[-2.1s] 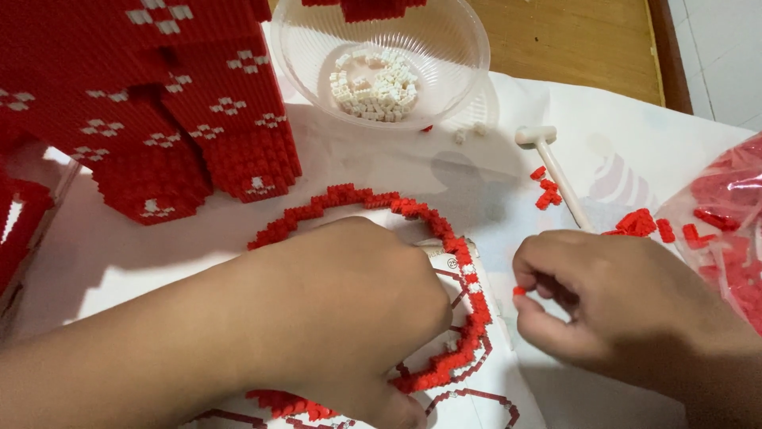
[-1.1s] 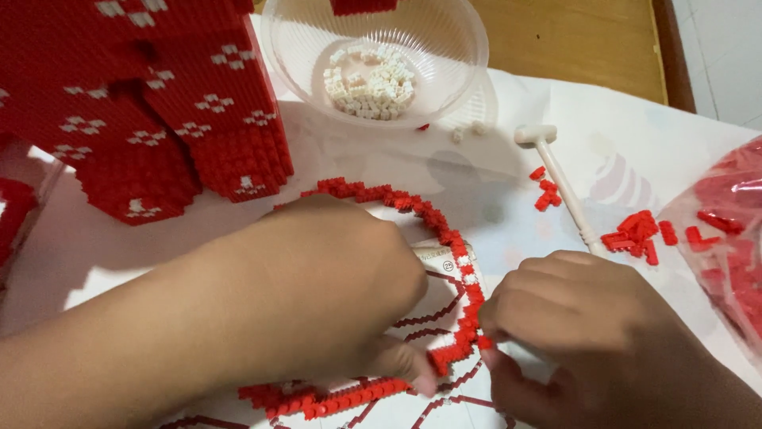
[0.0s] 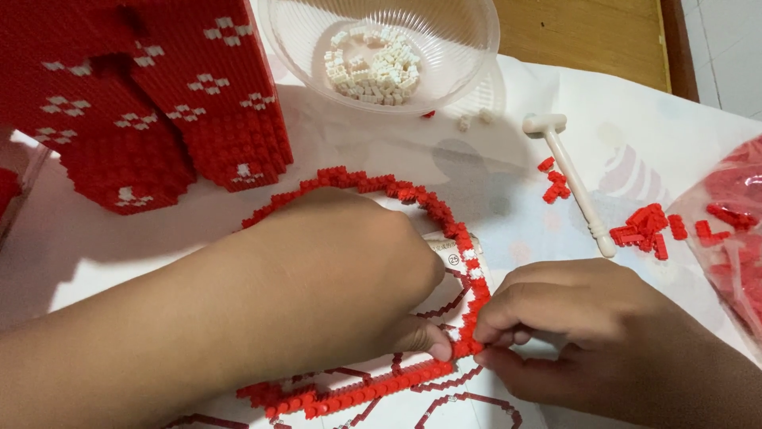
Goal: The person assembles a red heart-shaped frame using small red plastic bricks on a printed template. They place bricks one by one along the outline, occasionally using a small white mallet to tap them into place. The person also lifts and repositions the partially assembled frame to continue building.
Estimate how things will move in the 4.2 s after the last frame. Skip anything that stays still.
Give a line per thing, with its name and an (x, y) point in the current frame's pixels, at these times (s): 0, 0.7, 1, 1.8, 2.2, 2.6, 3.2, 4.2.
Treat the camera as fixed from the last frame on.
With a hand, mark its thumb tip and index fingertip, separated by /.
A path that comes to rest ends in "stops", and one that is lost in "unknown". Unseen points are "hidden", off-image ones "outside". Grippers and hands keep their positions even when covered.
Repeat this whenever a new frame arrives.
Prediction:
red brick ring frame: (361, 292) (359, 290) (360, 289) (361, 286) (360, 287) (364, 280) (359, 287) (350, 311)
small white mallet: (571, 179) (571, 179) (571, 179) (571, 179) (571, 179) (571, 179) (571, 179) (566, 366)
left hand: (454, 354)/(384, 311) (455, 353)/(391, 310) (455, 351)/(395, 307) (456, 349)/(399, 304) (455, 344)/(399, 298) (455, 338)/(402, 302) (440, 345)/(385, 301) (440, 385)/(358, 314)
right hand: (483, 348)/(491, 350) (480, 352)/(481, 349) (483, 350)/(482, 347) (480, 343)/(483, 343) (505, 352)/(486, 338) (514, 352)/(462, 329) (483, 350)/(461, 332) outside/(603, 385)

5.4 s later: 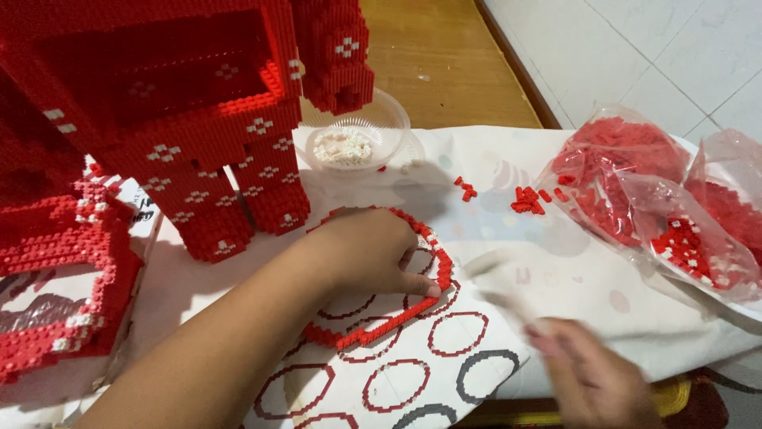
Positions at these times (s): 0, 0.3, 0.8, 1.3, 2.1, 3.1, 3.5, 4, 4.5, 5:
red brick ring frame: (375, 276) (376, 281) (375, 281) (378, 281) (374, 286) (370, 283) (369, 287) (370, 294) (370, 294) (376, 290)
small white mallet: (514, 307) (569, 278) (672, 323) (501, 307) (448, 129) (452, 150) (470, 150) (474, 151) (480, 152) (486, 153)
small white brick: (405, 172) (405, 172) (405, 172) (405, 172) (405, 172) (405, 172) (405, 172) (405, 172) (395, 202) (400, 197)
small white brick: (417, 166) (417, 166) (417, 166) (417, 166) (417, 166) (417, 166) (417, 166) (417, 166) (405, 193) (409, 189)
left hand: (439, 294)/(384, 276) (440, 300)/(382, 279) (439, 301)/(382, 279) (442, 300)/(385, 280) (442, 305)/(386, 287) (441, 299)/(386, 283) (443, 301)/(383, 286) (357, 220)/(362, 238) (368, 221)/(379, 223) (424, 263)/(397, 270)
right hand: (546, 342)/(531, 327) (583, 316)/(567, 312) (640, 374)/(620, 356) (529, 352)/(532, 350) (481, 146)/(495, 159) (474, 157)/(480, 183) (490, 159)/(499, 185) (456, 190)/(436, 174) (437, 209)/(404, 188) (408, 204)/(378, 184)

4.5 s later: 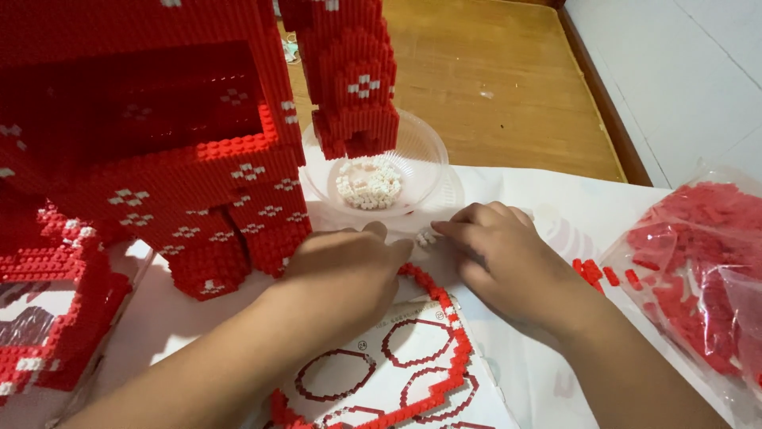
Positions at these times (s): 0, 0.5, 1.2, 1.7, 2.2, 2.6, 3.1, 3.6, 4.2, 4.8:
red brick ring frame: (369, 348) (376, 348) (411, 322) (405, 325) (405, 325) (404, 325) (432, 320) (446, 325) (511, 329) (536, 312)
small white brick: (421, 240) (425, 243) (432, 251) stops
left hand: (382, 264)/(397, 264) (435, 330)/(402, 332) (467, 395)/(438, 371) (460, 384)/(441, 361) (458, 388)/(418, 389) (464, 390)/(422, 395) outside/(430, 411) (442, 368)/(410, 348) (456, 364)/(412, 338) (487, 374)/(488, 312)
right hand: (466, 259)/(432, 227) (430, 252)/(402, 221) (510, 378)/(486, 308) (467, 376)/(484, 324) (467, 368)/(481, 338) (472, 378)/(479, 341) (498, 370)/(498, 330) (491, 374)/(480, 322) (583, 375)/(546, 300) (605, 355)/(575, 290)

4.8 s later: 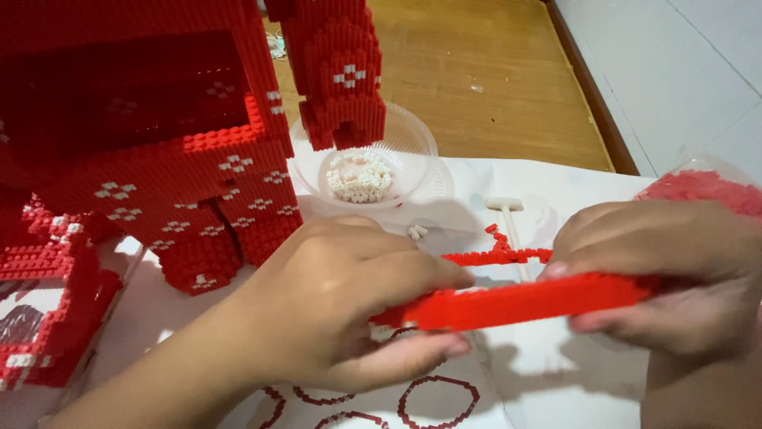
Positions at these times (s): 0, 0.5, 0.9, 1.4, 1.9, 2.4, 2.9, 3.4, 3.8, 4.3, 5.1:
red brick ring frame: (512, 288) (493, 283) (504, 295) (484, 296) (506, 298) (550, 309) (513, 295) (516, 297) (527, 311) (539, 325) (494, 332)
left hand: (462, 346)/(464, 288) (458, 332)/(465, 286) (453, 337)/(462, 270) (460, 343)/(463, 292) (456, 343)/(453, 304) (446, 365)/(460, 292) (445, 336)/(454, 289) (462, 362)/(457, 291) (452, 350)/(454, 309) (449, 380)/(469, 310) (464, 411)/(481, 354)
right hand: (579, 328)/(550, 267) (518, 329)/(505, 256) (610, 319)/(560, 272) (508, 364)/(506, 302) (568, 338)/(553, 270) (654, 322)/(639, 322) (611, 369)/(579, 238) (559, 351)/(565, 303) (693, 374)/(590, 295) (690, 355)/(631, 337) (600, 345)/(562, 347)

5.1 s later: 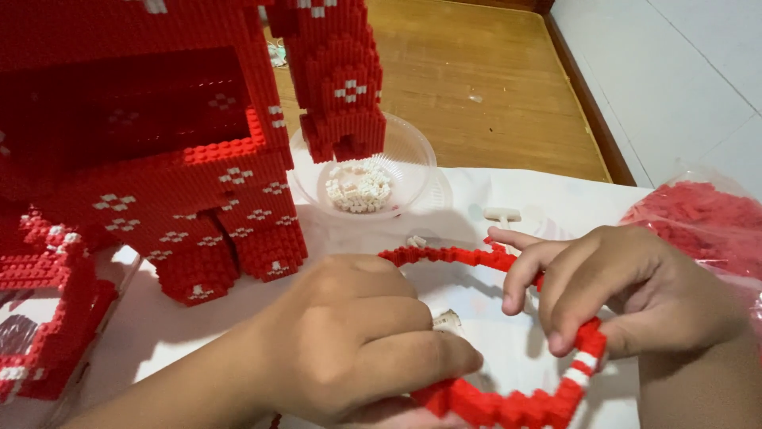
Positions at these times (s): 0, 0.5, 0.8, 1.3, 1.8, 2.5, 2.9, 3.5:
red brick ring frame: (482, 336) (451, 370) (452, 367) (445, 370) (439, 373) (378, 350) (372, 363) (362, 367)
left hand: (450, 411)/(469, 357) outside outside outside outside outside/(348, 404) (345, 389)/(381, 396) (303, 380)/(347, 385)
right hand: (583, 349)/(549, 351) (535, 392)/(506, 392) (553, 396)/(492, 366) (564, 377)/(481, 381) (472, 323)/(493, 306) (424, 297)/(438, 297) (443, 312)/(470, 326) (436, 310)/(493, 334)

